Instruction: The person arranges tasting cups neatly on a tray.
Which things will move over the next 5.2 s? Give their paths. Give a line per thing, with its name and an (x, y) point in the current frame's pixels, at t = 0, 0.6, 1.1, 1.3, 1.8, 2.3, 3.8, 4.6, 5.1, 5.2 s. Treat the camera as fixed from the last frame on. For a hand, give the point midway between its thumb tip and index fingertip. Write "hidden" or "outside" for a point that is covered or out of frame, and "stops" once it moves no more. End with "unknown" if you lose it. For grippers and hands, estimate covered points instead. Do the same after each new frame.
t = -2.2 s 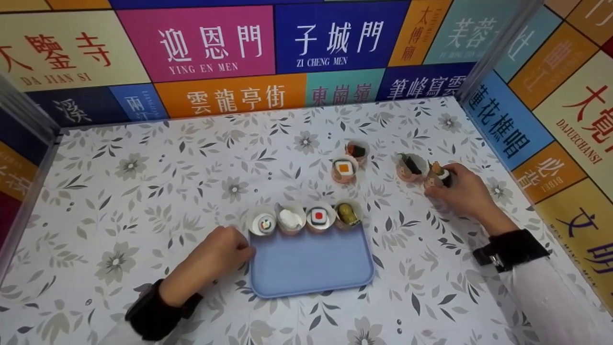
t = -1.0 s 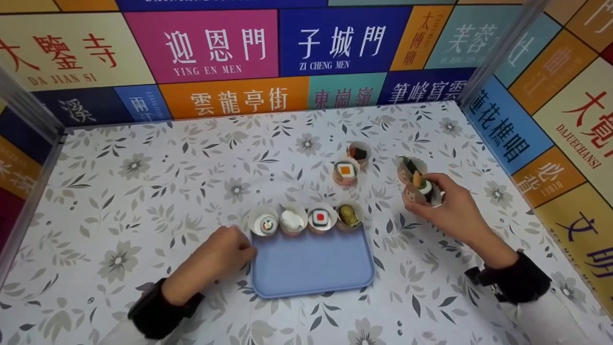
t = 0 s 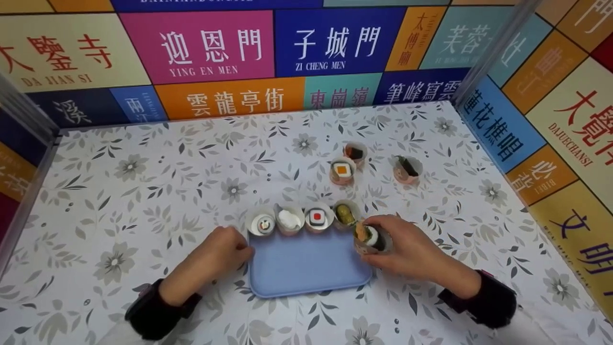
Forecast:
paper cup with shrimp hand-roll sushi: (371, 240) (358, 253) stops
right hand: (370, 237) (359, 252) (357, 254) (358, 253) (365, 245) (394, 207) (408, 158) (411, 167) (411, 160) (409, 158)

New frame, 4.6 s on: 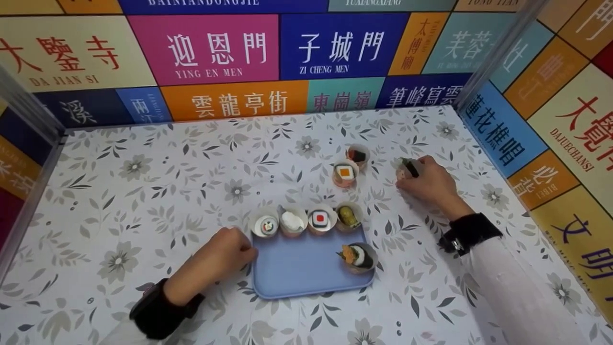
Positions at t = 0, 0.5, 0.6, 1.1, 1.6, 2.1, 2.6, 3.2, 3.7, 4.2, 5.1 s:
paper cup with green-tipped seaweed cone sushi: (409, 171) (411, 167) (410, 166) (399, 173) (384, 190) (362, 215) (342, 236) (327, 258) (324, 265) stops
right hand: (413, 170) (414, 163) (412, 162) (398, 168) (380, 186) (360, 209) (338, 231) (325, 258) (323, 263) (326, 267) (332, 265)

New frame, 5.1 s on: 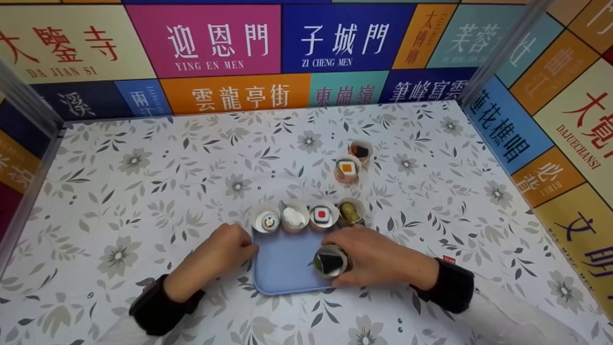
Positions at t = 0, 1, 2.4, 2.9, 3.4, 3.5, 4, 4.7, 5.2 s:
paper cup with red roe seaweed sushi: (359, 152) (359, 152) (360, 151) (361, 151) (366, 151) (369, 151) (381, 148) (380, 158) (364, 177)
right hand: (334, 262) (364, 210) (366, 146) (362, 148) (367, 148) (370, 147) (381, 143) (379, 152) (363, 173)

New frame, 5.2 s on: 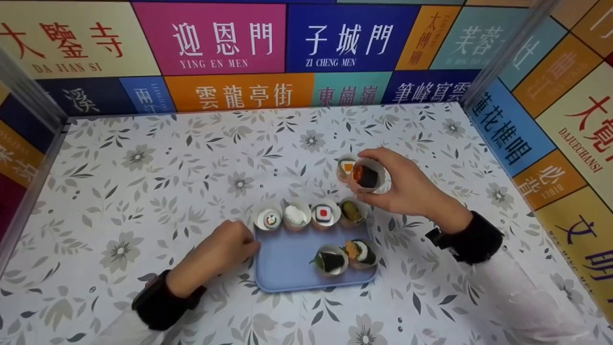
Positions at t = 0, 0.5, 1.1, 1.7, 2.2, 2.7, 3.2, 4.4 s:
paper cup with red roe seaweed sushi: (367, 176) (344, 203) (317, 233) (294, 256) (296, 267) (297, 270) stops
right hand: (365, 173) (344, 199) (313, 230) (293, 253) (297, 266) (297, 269) (299, 267) (309, 244)

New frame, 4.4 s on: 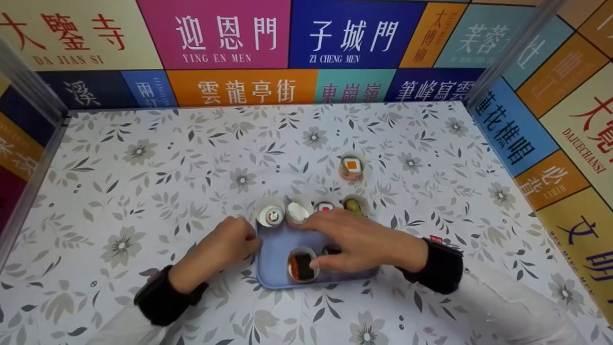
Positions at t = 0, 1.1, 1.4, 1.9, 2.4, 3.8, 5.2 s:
paper cup with orange-centered square sushi: (351, 168) (351, 168) (351, 167) (351, 167) (351, 167) (321, 190) (274, 258)
right hand: (312, 241) (358, 154) (354, 157) (353, 160) (352, 161) (321, 183) (273, 257)

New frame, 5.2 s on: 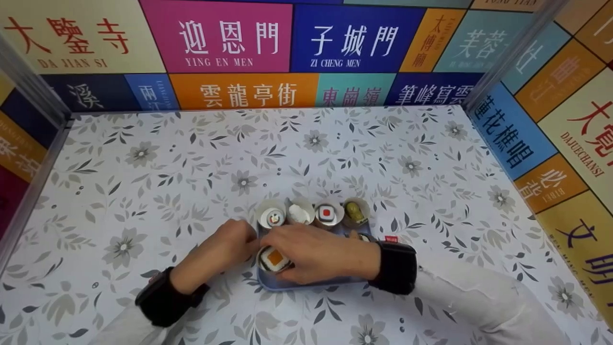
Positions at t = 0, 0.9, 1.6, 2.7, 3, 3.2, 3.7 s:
right hand: (275, 258) (281, 265) (311, 258) (329, 261) (329, 257) (332, 254) (344, 240)

